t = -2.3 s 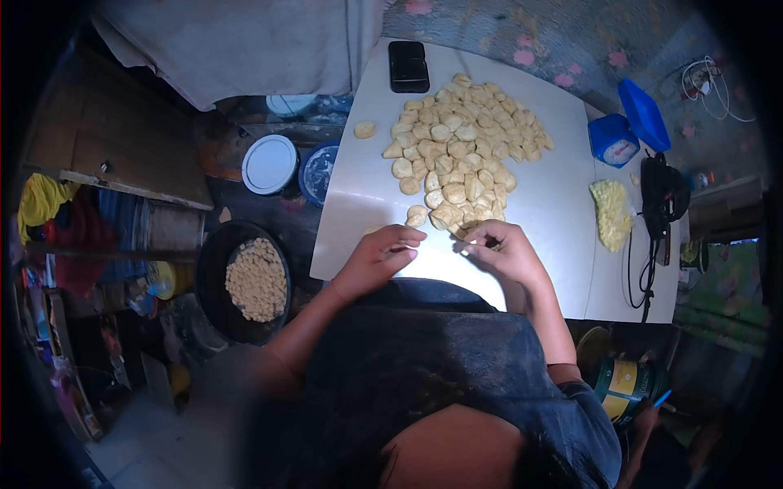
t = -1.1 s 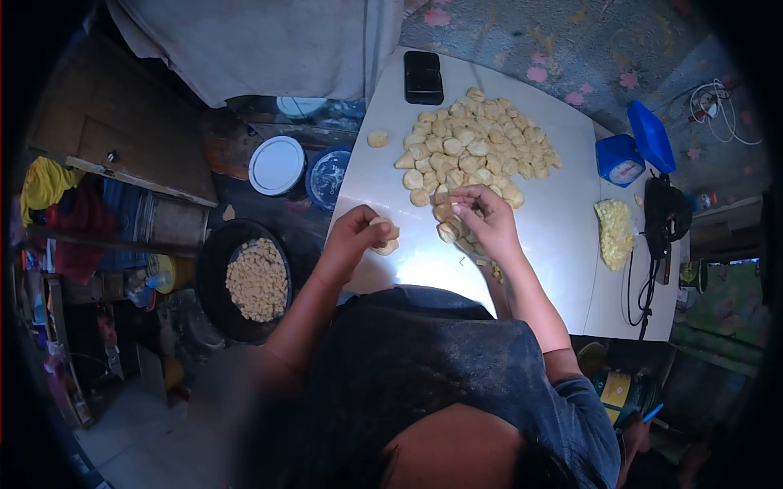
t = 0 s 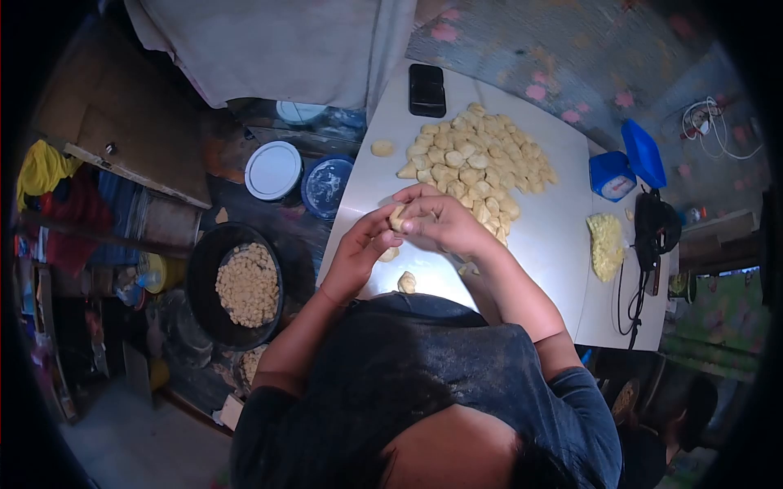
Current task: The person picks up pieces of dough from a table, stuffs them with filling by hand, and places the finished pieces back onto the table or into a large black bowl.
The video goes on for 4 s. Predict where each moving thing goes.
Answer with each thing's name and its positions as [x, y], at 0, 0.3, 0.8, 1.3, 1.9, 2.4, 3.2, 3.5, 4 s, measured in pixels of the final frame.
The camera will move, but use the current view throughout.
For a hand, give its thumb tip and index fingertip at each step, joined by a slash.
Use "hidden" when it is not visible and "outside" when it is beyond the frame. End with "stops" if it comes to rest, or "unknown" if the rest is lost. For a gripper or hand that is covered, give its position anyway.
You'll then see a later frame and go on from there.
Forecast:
dough piece: [399, 218] [414, 233] [382, 232] [385, 225] stops
dough piece: hidden hidden [456, 238] [456, 238] [453, 232] [454, 256] [425, 249] [425, 247] [389, 254]
left hand: [394, 233]/[395, 213] [416, 237]/[412, 219] [390, 235]/[384, 223] [423, 264]/[422, 245] [420, 274]/[425, 268] [435, 252]/[442, 224] [386, 252]/[391, 245] [364, 248]/[373, 249] [370, 239]/[382, 243]
right hand: [406, 219]/[405, 217] [431, 230]/[429, 219] [474, 273]/[472, 269] [463, 278]/[464, 273] [451, 236]/[453, 228] [468, 243]/[469, 228] [471, 240]/[470, 230] [503, 228]/[500, 216] [434, 230]/[414, 221]

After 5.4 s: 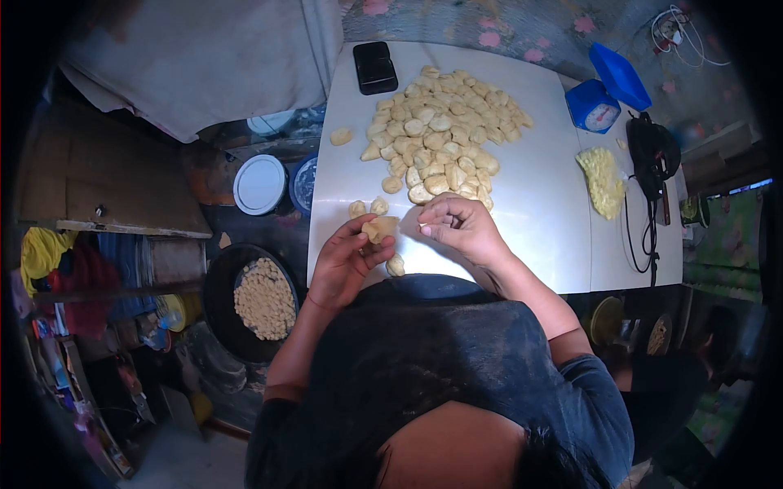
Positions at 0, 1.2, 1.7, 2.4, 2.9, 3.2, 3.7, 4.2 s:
dough piece: [341, 137] [341, 137] [335, 136] [320, 201] [331, 222] [338, 237] [336, 241] hidden
dough piece: [395, 265] [395, 265] [395, 265] [395, 265] [395, 265] [395, 265] [389, 249] hidden
dough piece: [380, 227] [379, 232] [353, 235] [346, 250] [346, 250] [351, 247] hidden hidden
left hand: [362, 232]/[374, 214] [384, 239]/[396, 215] [350, 264]/[361, 243] [326, 228]/[318, 204] [338, 224]/[325, 195] [351, 245]/[337, 217] [348, 239]/[345, 218] [263, 278]/[284, 260]
right hand: [423, 224]/[421, 217] [395, 222]/[388, 204] [338, 122]/[337, 115] [329, 197]/[318, 177] [358, 226]/[336, 211] [365, 216]/[347, 200] [386, 252]/[374, 227] [320, 291]/[302, 265]

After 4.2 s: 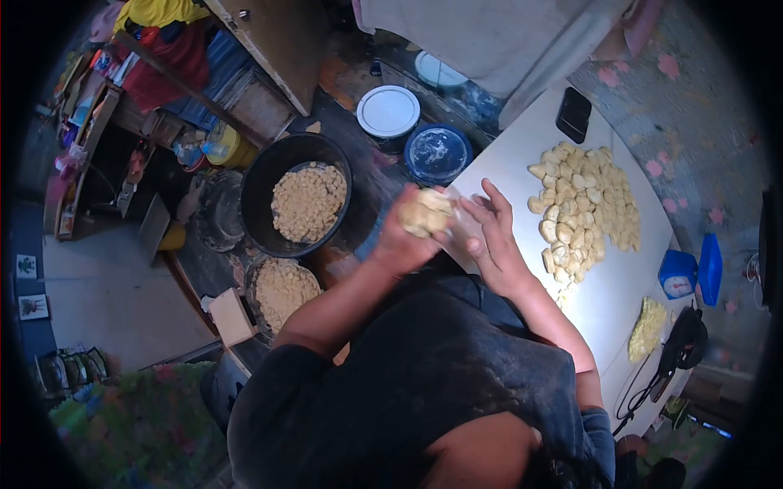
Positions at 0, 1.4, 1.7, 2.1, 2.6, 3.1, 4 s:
dough piece: hidden [559, 264] [537, 246] [534, 236] [541, 225] [502, 219] [494, 223]
dough piece: hidden hidden [574, 255] [574, 255] [574, 255] [559, 250] [570, 261]
left hand: [400, 181]/[438, 185] [542, 256]/[545, 251] [524, 229]/[526, 230] [526, 238]/[528, 231] [528, 225]/[536, 220] [493, 221]/[502, 212] [499, 233]/[506, 216]
right hand: [465, 235]/[465, 203] [593, 280]/[597, 278] [568, 265]/[572, 261] [540, 246]/[545, 231] [550, 250]/[556, 231] [536, 254]/[539, 244] [559, 262]/[557, 254]

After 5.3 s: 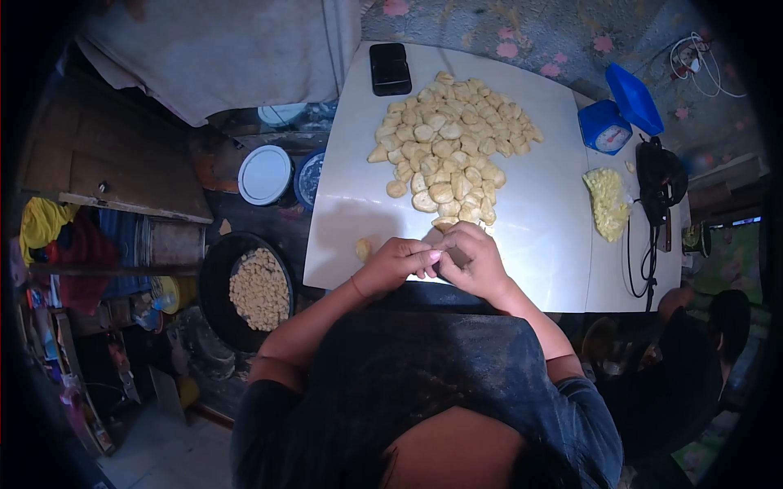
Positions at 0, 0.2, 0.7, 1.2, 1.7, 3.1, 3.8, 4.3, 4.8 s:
dough piece: hidden hidden [489, 190] [425, 232] [408, 252] [406, 246] stops
dough piece: hidden hidden hidden hidden [452, 209] [447, 212] [375, 213] stops
left hand: [436, 251]/[440, 265] [433, 248]/[442, 255] [420, 240]/[431, 243] [392, 211]/[411, 208] [381, 223]/[398, 232] [387, 224]/[393, 209] [400, 240]/[409, 240] [401, 234]/[409, 236] [392, 223]/[398, 222]
right hand: [441, 253]/[441, 245] [457, 237]/[455, 222] [484, 201]/[484, 186] [432, 237]/[420, 207] [406, 264]/[403, 241] [451, 202]/[449, 193] [409, 240]/[408, 230] [444, 199]/[453, 184] [443, 201]/[430, 191]

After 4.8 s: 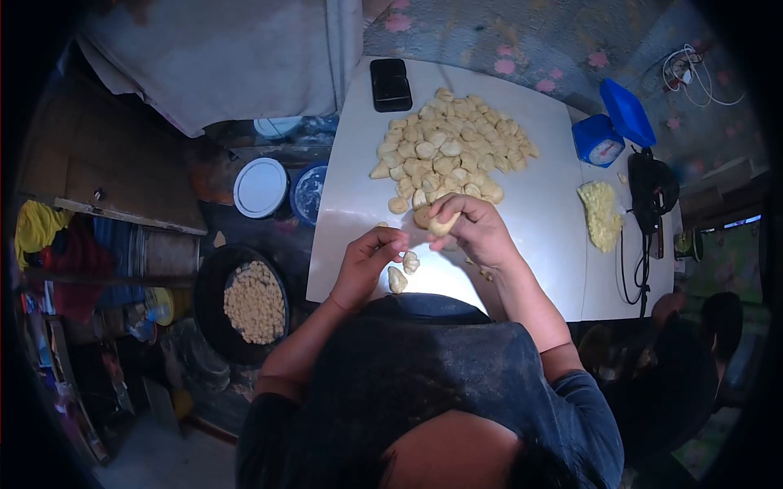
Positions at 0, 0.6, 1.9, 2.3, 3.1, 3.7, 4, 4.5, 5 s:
dough piece: [396, 280] [396, 280] [396, 280] [396, 280] [386, 255] hidden hidden hidden hidden
dough piece: [410, 262] [410, 262] [410, 262] [410, 262] [394, 247] hidden hidden hidden hidden
dough piece: [443, 222] [490, 222] [383, 228] [375, 238] [357, 248] hidden hidden hidden hidden
left hand: [398, 240]/[404, 239] [400, 200]/[398, 194] [376, 232]/[391, 207] [373, 237]/[383, 205] [353, 236]/[370, 232] [193, 280]/[203, 259] [165, 306]/[171, 288] [345, 211]/[358, 203] [424, 258]/[429, 251]
right hand: [448, 219]/[436, 210] [486, 222]/[480, 207] [392, 258]/[392, 211] [404, 268]/[399, 229] [388, 265]/[382, 242] [378, 274]/[364, 239] [451, 238]/[448, 219] [472, 253]/[469, 245] [469, 263]/[466, 253]

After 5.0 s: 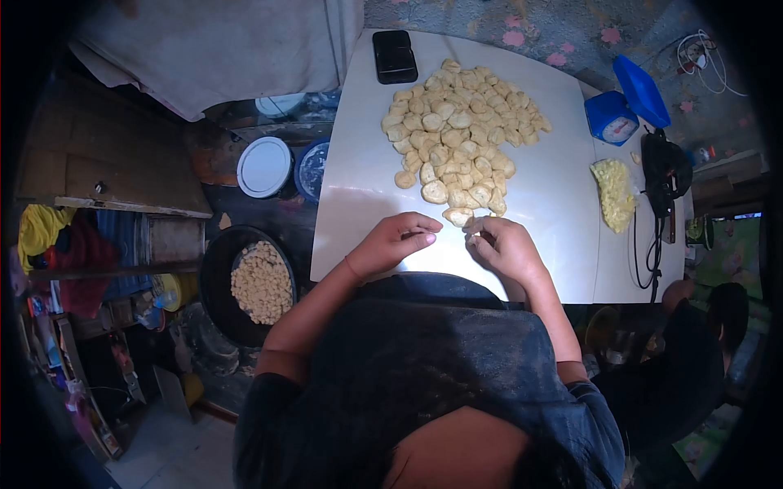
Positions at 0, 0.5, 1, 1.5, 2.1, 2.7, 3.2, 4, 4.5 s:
dough piece: [458, 216] [458, 216] [456, 215] [440, 221] [418, 261] stops
dough piece: [434, 192] [434, 192] [434, 192] [434, 192] [434, 192] [438, 196] [436, 214] [407, 257] [407, 257]
left hand: [432, 235]/[438, 228] [450, 230]/[450, 238] [442, 218]/[441, 219] [426, 212]/[432, 214] [421, 192]/[421, 187] [441, 204]/[436, 197] [435, 207]/[433, 194] [438, 225]/[438, 225] [437, 213]/[438, 219]
right hand: [479, 241]/[476, 230] [456, 237]/[459, 221] [467, 217]/[476, 201] [450, 223]/[447, 211] [428, 246]/[430, 236] [462, 224]/[465, 210] [455, 229]/[446, 186] [456, 231]/[459, 218] [474, 205]/[478, 181]

